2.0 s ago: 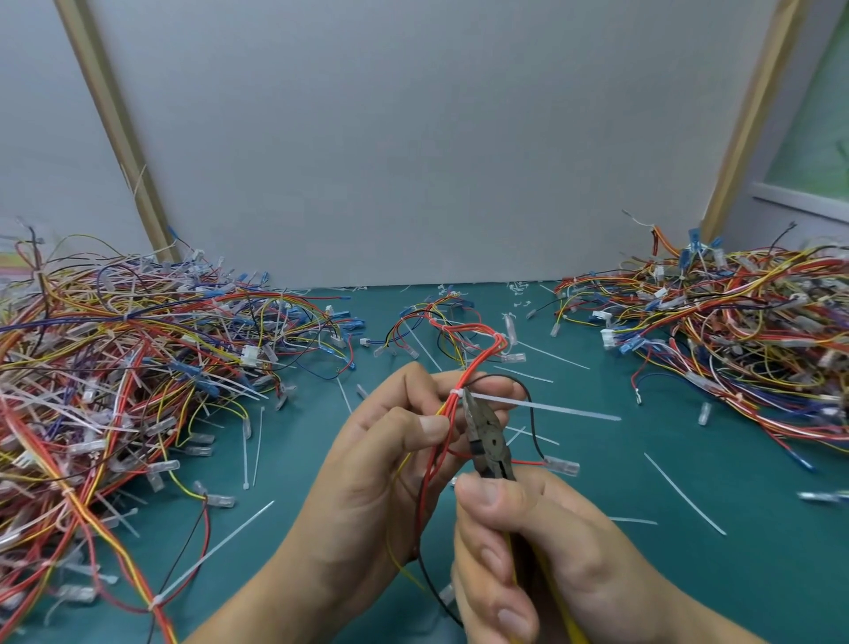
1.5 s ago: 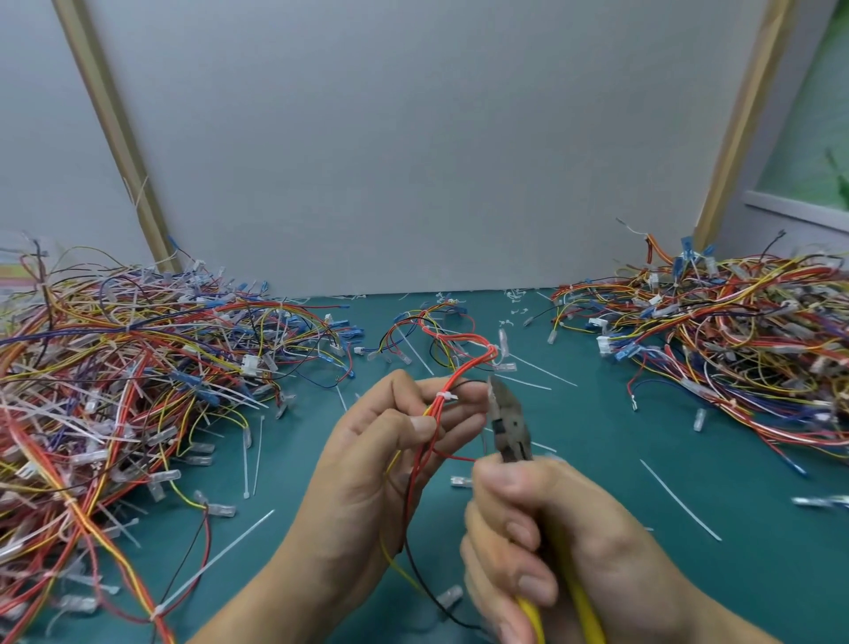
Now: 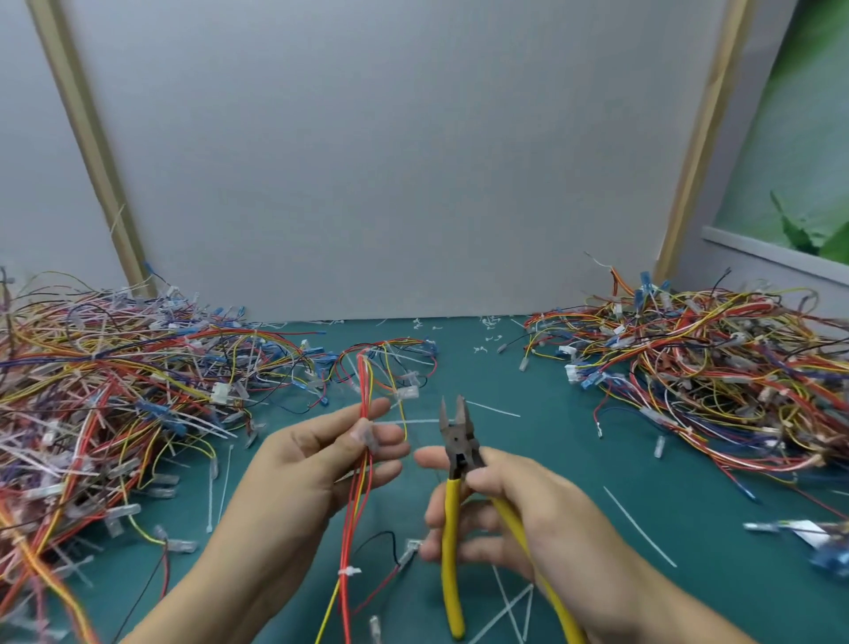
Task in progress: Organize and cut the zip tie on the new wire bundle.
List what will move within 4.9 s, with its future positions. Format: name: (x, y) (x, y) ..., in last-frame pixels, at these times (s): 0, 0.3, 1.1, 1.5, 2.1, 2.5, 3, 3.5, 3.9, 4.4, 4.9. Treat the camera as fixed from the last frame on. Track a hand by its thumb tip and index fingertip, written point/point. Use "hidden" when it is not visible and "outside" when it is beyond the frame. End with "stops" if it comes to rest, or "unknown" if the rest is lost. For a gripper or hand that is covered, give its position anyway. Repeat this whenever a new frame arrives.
red and yellow wire bundle: (363, 445) (369, 447) (392, 450) (396, 453) (404, 458) (403, 456) (405, 459) (412, 457) (465, 445) (417, 476) (426, 489)
yellow-handled cutting pliers: (475, 498) (461, 500) (446, 505) (449, 505) (451, 508) (453, 504) (456, 507) (503, 449) (499, 448) (461, 504) (488, 473)
left hand: (368, 431)/(394, 413) (371, 429)/(381, 396) (389, 426)/(387, 388) (394, 431)/(396, 390) (406, 435)/(401, 392) (397, 435)/(400, 391) (406, 438)/(404, 391) (417, 455)/(422, 420) (454, 519)/(484, 500) (428, 447)/(419, 468) (432, 461)/(433, 481)
right hand: (460, 484)/(419, 501) (445, 464)/(423, 511) (436, 488)/(419, 505) (438, 484)/(425, 503) (442, 480)/(423, 512) (440, 474)/(425, 521) (448, 476)/(429, 528) (453, 431)/(458, 450) (452, 449)/(449, 435) (418, 515)/(411, 489) (449, 473)/(444, 460)

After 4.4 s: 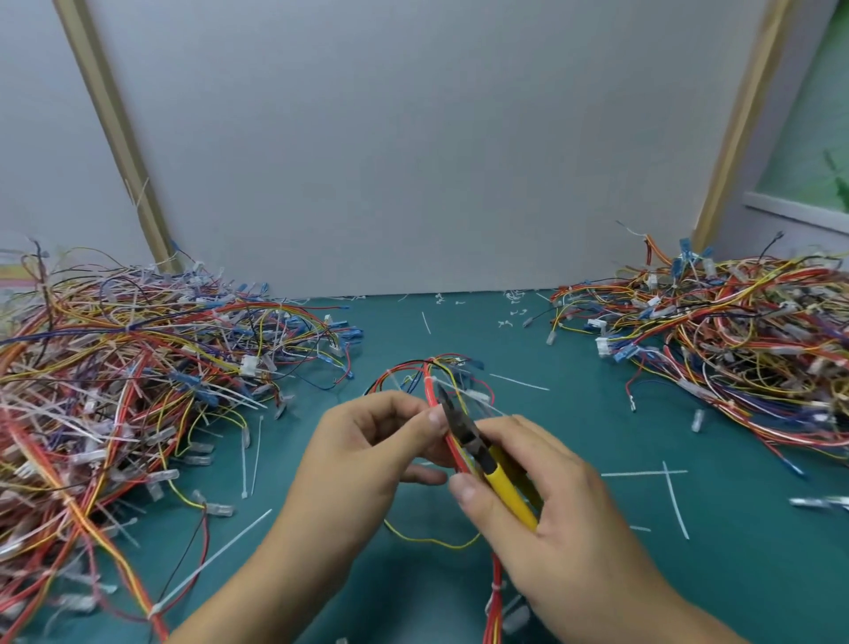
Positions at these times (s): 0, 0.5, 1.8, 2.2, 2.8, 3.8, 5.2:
red and yellow wire bundle: (451, 445) (459, 457) (447, 438) (449, 441) (452, 444) (471, 435) (453, 437)
yellow-handled cutting pliers: (497, 473) (523, 442) (502, 461) (501, 459) (507, 462) (509, 449) (546, 433)
left hand: (461, 416)/(452, 437) (466, 430)/(466, 451) (449, 409)/(437, 391) (450, 409)/(438, 393) (448, 417)/(447, 403) (461, 405)/(480, 399) (434, 402)/(434, 391)
right hand: (453, 483)/(445, 457) (483, 442)/(477, 429) (461, 461)/(462, 458) (467, 469)/(456, 456) (471, 459)/(477, 475) (456, 444)/(447, 432) (491, 413)/(489, 422)

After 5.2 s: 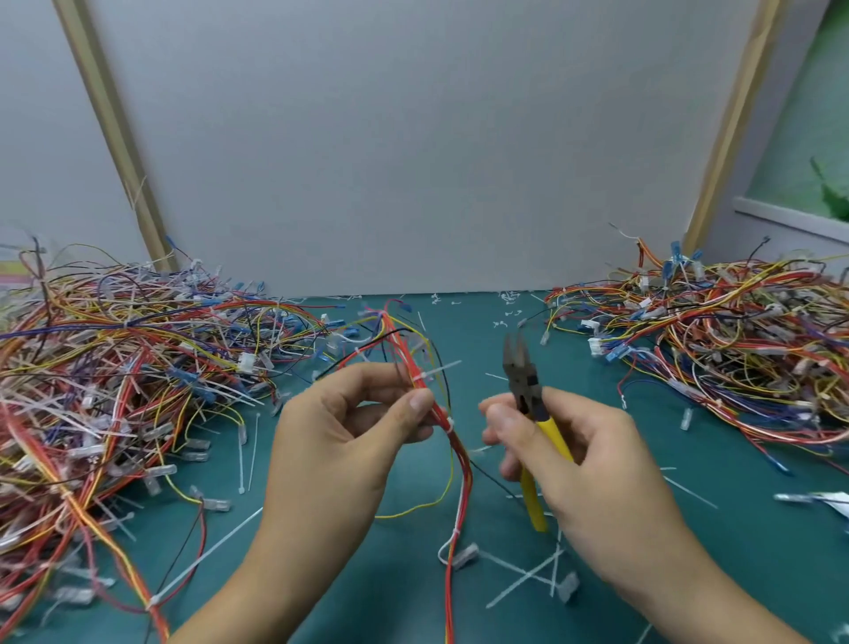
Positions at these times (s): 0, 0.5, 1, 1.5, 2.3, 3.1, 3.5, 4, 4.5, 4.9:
red and yellow wire bundle: (448, 432) (453, 430) (456, 429) (461, 431) (462, 434) (467, 422) (497, 419) (479, 408) (471, 420) (464, 427)
yellow-handled cutting pliers: (539, 428) (505, 460) (509, 457) (513, 459) (513, 460) (529, 439) (529, 430) (543, 426) (521, 438) (521, 442)
left hand: (430, 398)/(430, 387) (438, 404)/(441, 363) (443, 405)/(445, 362) (450, 410)/(456, 370) (451, 412)/(458, 373) (461, 406)/(453, 381) (458, 408)/(410, 373) (416, 405)/(419, 423) (455, 423)/(466, 444) (458, 437)/(456, 461)
right hand: (486, 408)/(484, 418) (460, 463)/(476, 455) (462, 461)/(481, 452) (467, 466)/(485, 453) (465, 466)/(486, 452) (462, 436)/(481, 444) (479, 429)/(488, 422) (487, 410)/(494, 399) (473, 434)/(476, 435) (472, 431)/(487, 454)

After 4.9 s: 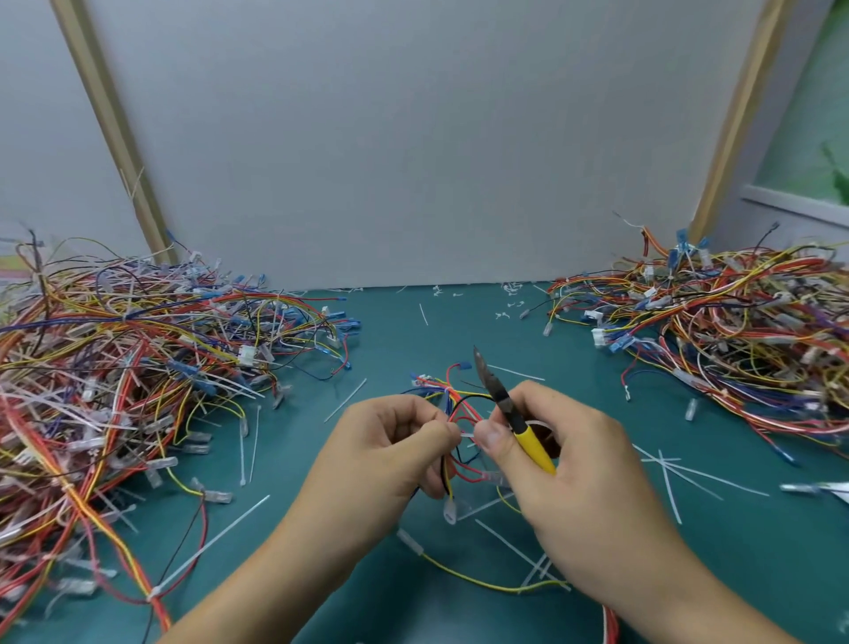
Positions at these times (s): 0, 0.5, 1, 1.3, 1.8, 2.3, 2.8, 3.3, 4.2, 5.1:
red and yellow wire bundle: (464, 418) (497, 428) (452, 391) (469, 404) (488, 403) (487, 409) (489, 413) (490, 413) (494, 411) (454, 401)
yellow-handled cutting pliers: (523, 433) (593, 400) (503, 504) (487, 475) (498, 482) (496, 484) (502, 487) (502, 487) (505, 488) (518, 467)
left hand: (458, 428)/(457, 452) (445, 422)/(444, 422) (427, 402)/(429, 422) (420, 396)/(423, 412) (432, 393)/(440, 409) (430, 395)/(431, 410) (431, 395)/(432, 410) (433, 395)/(435, 410) (442, 403)/(446, 420) (432, 405)/(429, 417)
right hand: (473, 422)/(488, 445) (519, 364)/(534, 382) (502, 516)/(436, 524) (469, 432)/(441, 483) (476, 441)/(466, 477) (476, 445)/(460, 484) (484, 448)/(460, 484) (481, 448)/(455, 487) (487, 445)/(457, 480) (490, 419)/(473, 479)

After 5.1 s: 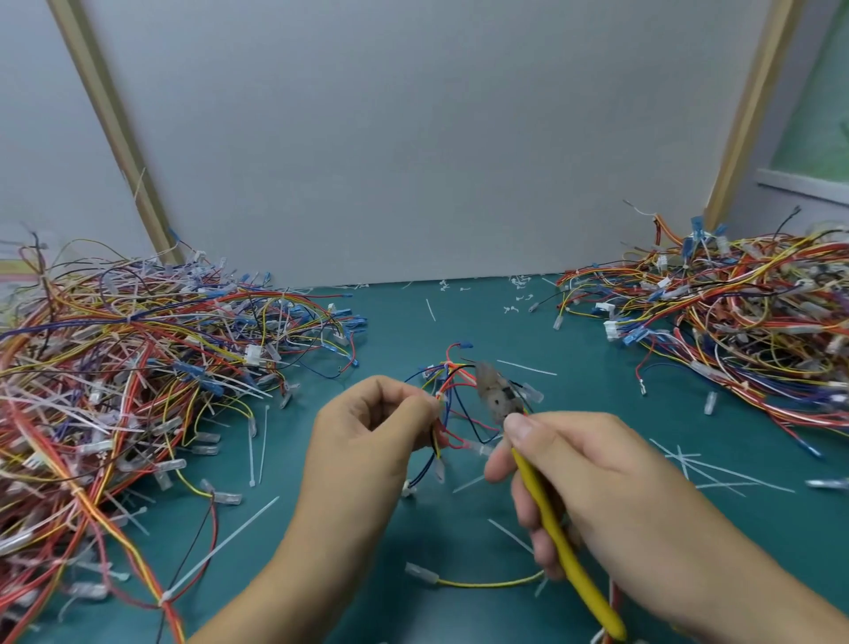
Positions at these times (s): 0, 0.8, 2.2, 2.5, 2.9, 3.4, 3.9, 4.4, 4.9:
red and yellow wire bundle: (464, 398) (570, 426) (473, 461) (472, 451) (484, 485) (477, 473) (466, 449) (458, 436) (465, 437)
yellow-handled cutting pliers: (533, 467) (588, 398) (568, 373) (597, 358) (546, 397) (562, 382) (531, 436) (532, 450) (537, 459)
left hand: (442, 403)/(439, 416) (475, 468)/(522, 461) (450, 400)/(458, 399) (457, 394)/(451, 405) (491, 428)/(478, 433) (473, 426)/(471, 413) (458, 399)/(459, 397) (453, 391)/(456, 390) (458, 396)/(464, 389)
right hand: (504, 418)/(486, 479) (534, 378)/(539, 387) (534, 378)/(523, 384) (549, 351)/(542, 351) (489, 427)/(510, 413) (503, 401)/(517, 393) (486, 455)/(524, 461) (475, 452)/(540, 470) (476, 468)/(539, 471)

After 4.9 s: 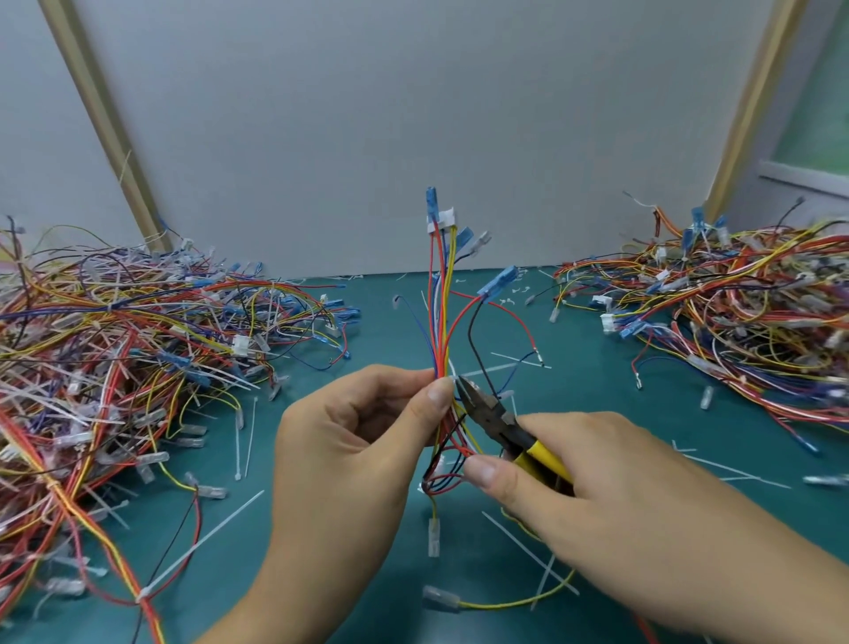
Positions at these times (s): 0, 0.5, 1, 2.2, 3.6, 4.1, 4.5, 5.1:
red and yellow wire bundle: (454, 432) (454, 431) (454, 437) (487, 426) outside outside outside (434, 271)
yellow-handled cutting pliers: (528, 454) (524, 453) (519, 456) (563, 391) (511, 531) (506, 558) stops
left hand: (447, 388)/(454, 381) (455, 397)/(462, 395) (460, 397)/(466, 395) (475, 409)/(466, 417) outside outside outside (295, 271)/(288, 217)
right hand: (464, 464)/(531, 467) (450, 459)/(514, 467) (452, 448)/(538, 484) (512, 367)/(508, 381) (467, 542)/(473, 476) (435, 378)/(441, 362) (559, 174)/(529, 181) (595, 307)/(559, 310)

